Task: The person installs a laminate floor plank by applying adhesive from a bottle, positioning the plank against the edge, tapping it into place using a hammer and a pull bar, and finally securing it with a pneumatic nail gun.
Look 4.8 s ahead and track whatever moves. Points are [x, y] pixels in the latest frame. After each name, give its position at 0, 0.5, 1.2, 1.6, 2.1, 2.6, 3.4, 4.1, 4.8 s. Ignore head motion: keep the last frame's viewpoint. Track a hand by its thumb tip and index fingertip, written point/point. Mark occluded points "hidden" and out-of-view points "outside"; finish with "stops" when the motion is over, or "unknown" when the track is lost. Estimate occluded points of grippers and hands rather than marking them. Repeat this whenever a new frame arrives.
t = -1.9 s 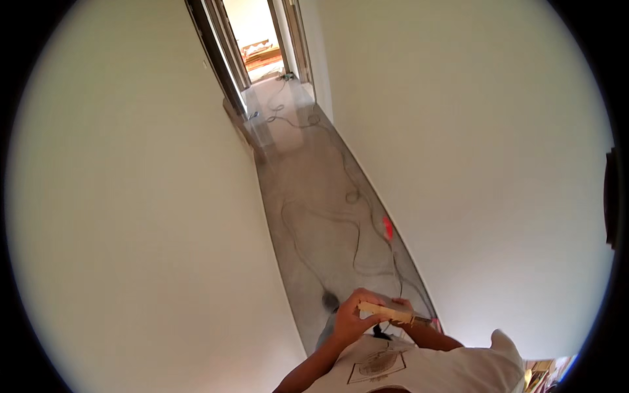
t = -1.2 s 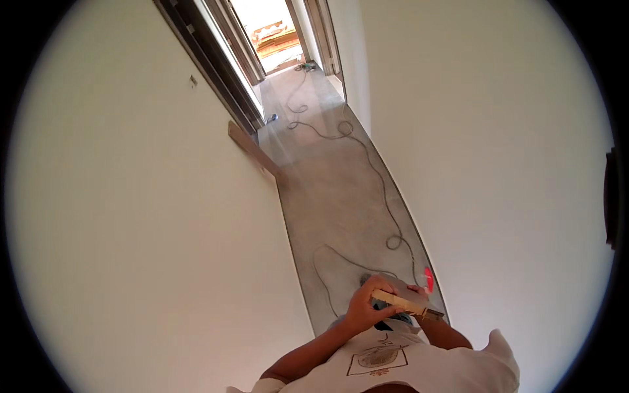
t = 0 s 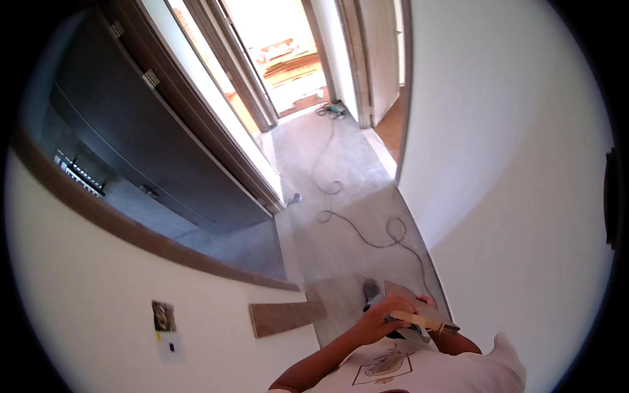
brown laminate floor plank: [413, 307] [360, 192] [347, 107] [358, 96] [380, 72] [412, 78] [469, 106] [526, 135] [561, 156]
left hand: [407, 321]/[410, 310] [341, 181]/[344, 167] [331, 81]/[333, 80] [345, 60]/[345, 63] [363, 43]/[366, 44] [394, 43]/[398, 49] [455, 71]/[454, 76] [532, 116]/[528, 117] [558, 132]/[557, 136]
right hand: [418, 292]/[411, 294] [370, 195]/[362, 199] [360, 125]/[355, 131] [368, 119]/[365, 126] [391, 94]/[389, 98] [420, 102]/[418, 105] [470, 123]/[468, 125] [522, 156]/[521, 157] [560, 177]/[559, 178]

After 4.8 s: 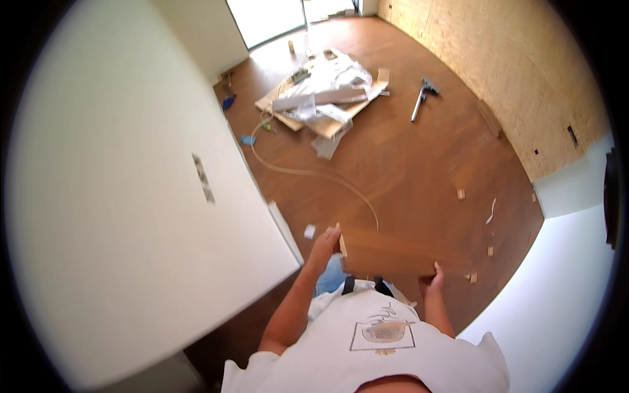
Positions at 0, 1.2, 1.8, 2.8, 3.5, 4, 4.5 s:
brown laminate floor plank: [408, 256] [356, 96] [317, 67] [267, 29] [257, 19] [257, 27] [265, 29]
left hand: [337, 227]/[347, 232] [278, 163]/[275, 171] [229, 76]/[232, 79] [237, 38]/[235, 40] [243, 23]/[241, 30] [241, 27]/[239, 33] [254, 26]/[251, 30]
right hand: [436, 264]/[432, 260] [378, 92]/[376, 95] [330, 62]/[330, 65] [267, 28]/[268, 32] [241, 19]/[240, 24] [273, 24]/[274, 27] [295, 41]/[296, 43]

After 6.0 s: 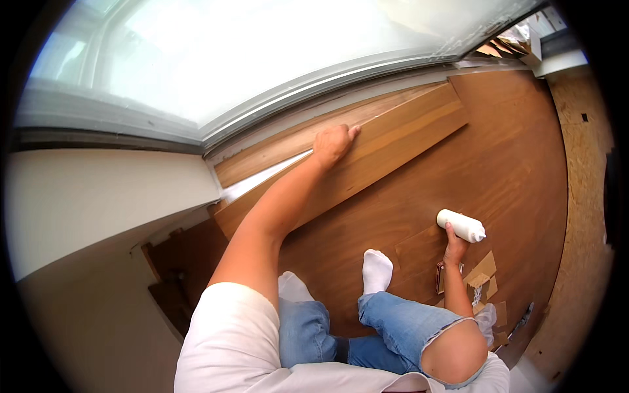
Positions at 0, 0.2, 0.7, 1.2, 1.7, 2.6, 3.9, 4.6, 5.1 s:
brown laminate floor plank: [356, 159] [345, 164] [355, 152] [357, 155] [332, 174] [335, 168] [338, 135] [330, 140] [328, 143]
left hand: [359, 127]/[345, 137] [358, 128]/[345, 139] [345, 129]/[333, 135] [337, 165]/[334, 147] [252, 251]/[234, 238] [239, 251]/[230, 239] [223, 226]/[213, 213] [226, 221]/[214, 214] [232, 220]/[218, 215]
right hand: [449, 223]/[461, 215] [449, 224]/[460, 216] [439, 223]/[453, 215] [429, 243]/[444, 238] [429, 235]/[436, 234] [392, 161]/[393, 163] [371, 144]/[371, 150] [376, 144]/[377, 151] [355, 107]/[361, 99]

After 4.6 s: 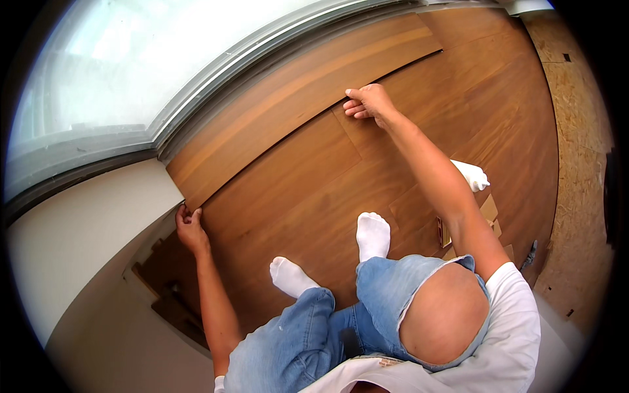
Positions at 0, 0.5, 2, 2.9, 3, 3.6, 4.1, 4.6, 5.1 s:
brown laminate floor plank: [295, 95] [293, 99] [303, 92] [288, 106] [284, 108] [307, 89] [298, 92] [295, 85] [284, 91]
left hand: [198, 209]/[184, 205] [204, 207]/[188, 204] [194, 209]/[182, 210] [201, 208]/[188, 210] [200, 206]/[187, 208] [194, 207]/[190, 208] [176, 214]/[181, 212] [195, 214]/[201, 210] [204, 183]/[197, 172]
right hand: [349, 92]/[351, 100] [319, 54]/[325, 46] [307, 59]/[320, 53] [316, 52]/[320, 50] [317, 51]/[320, 47] [370, 87]/[374, 85] [349, 77]/[347, 86] [347, 61]/[347, 72] [351, 39]/[354, 52]

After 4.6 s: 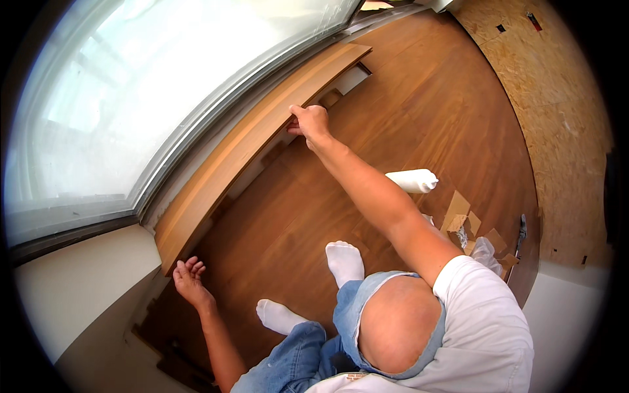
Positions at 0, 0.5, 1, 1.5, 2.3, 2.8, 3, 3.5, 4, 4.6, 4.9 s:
brown laminate floor plank: [251, 136] [241, 142] [225, 141] [222, 139] [233, 127] [209, 147] [205, 152] [205, 151] [219, 137] [235, 115] [238, 115]
white glue bottle: [412, 181] [412, 181] [432, 172] [398, 143] [207, 171] [189, 203] [187, 211] [170, 235] [271, 121] [366, 54] [389, 53]
left hand: [178, 262]/[184, 258] [183, 231]/[176, 221] [173, 214]/[168, 206] [163, 211]/[157, 202] [156, 222]/[149, 216] [154, 215]/[147, 208] [153, 213]/[146, 205] [153, 214]/[145, 206] [149, 220]/[140, 213] [142, 231]/[133, 218] [142, 234]/[135, 222]
right hand: [293, 105]/[295, 116] [292, 85]/[297, 96] [384, 191]/[387, 169] [381, 162]/[380, 137] [202, 199]/[195, 172] [183, 215]/[187, 200] [182, 221]/[184, 205] [170, 245]/[165, 227] [268, 124]/[267, 112] [360, 57]/[362, 48] [382, 55]/[389, 48]

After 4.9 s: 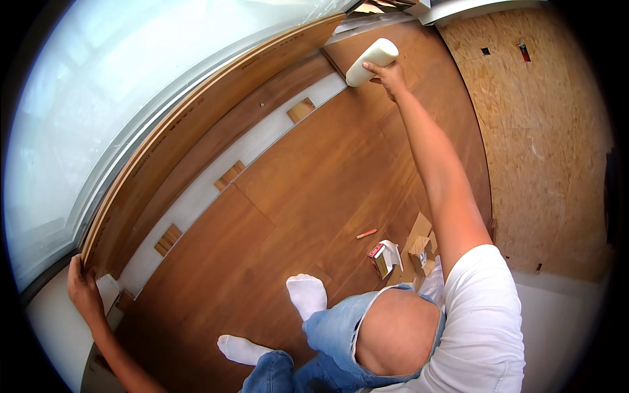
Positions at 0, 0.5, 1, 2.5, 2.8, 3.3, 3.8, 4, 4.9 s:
brown laminate floor plank: [187, 120] [185, 123] [182, 126] [199, 150] [194, 166] [199, 165] [191, 174] [192, 174] [187, 176]
white glue bottle: [371, 62] [349, 44] [369, 75] [389, 136] stops
left hand: [86, 269]/[77, 255] [86, 276]/[75, 260] [87, 272]/[76, 258] [113, 279]/[113, 280] [123, 283]/[123, 279] [134, 277]/[126, 262] [150, 274]/[130, 262] [149, 275]/[129, 263] [156, 272]/[131, 262]
right hand: [363, 64]/[371, 56] [341, 46]/[355, 38] [364, 74]/[378, 65] [323, 112]/[307, 120] [287, 83]/[274, 94] [292, 85]/[290, 85] [289, 109]/[285, 105] [289, 111]/[285, 106] [291, 114]/[284, 109]

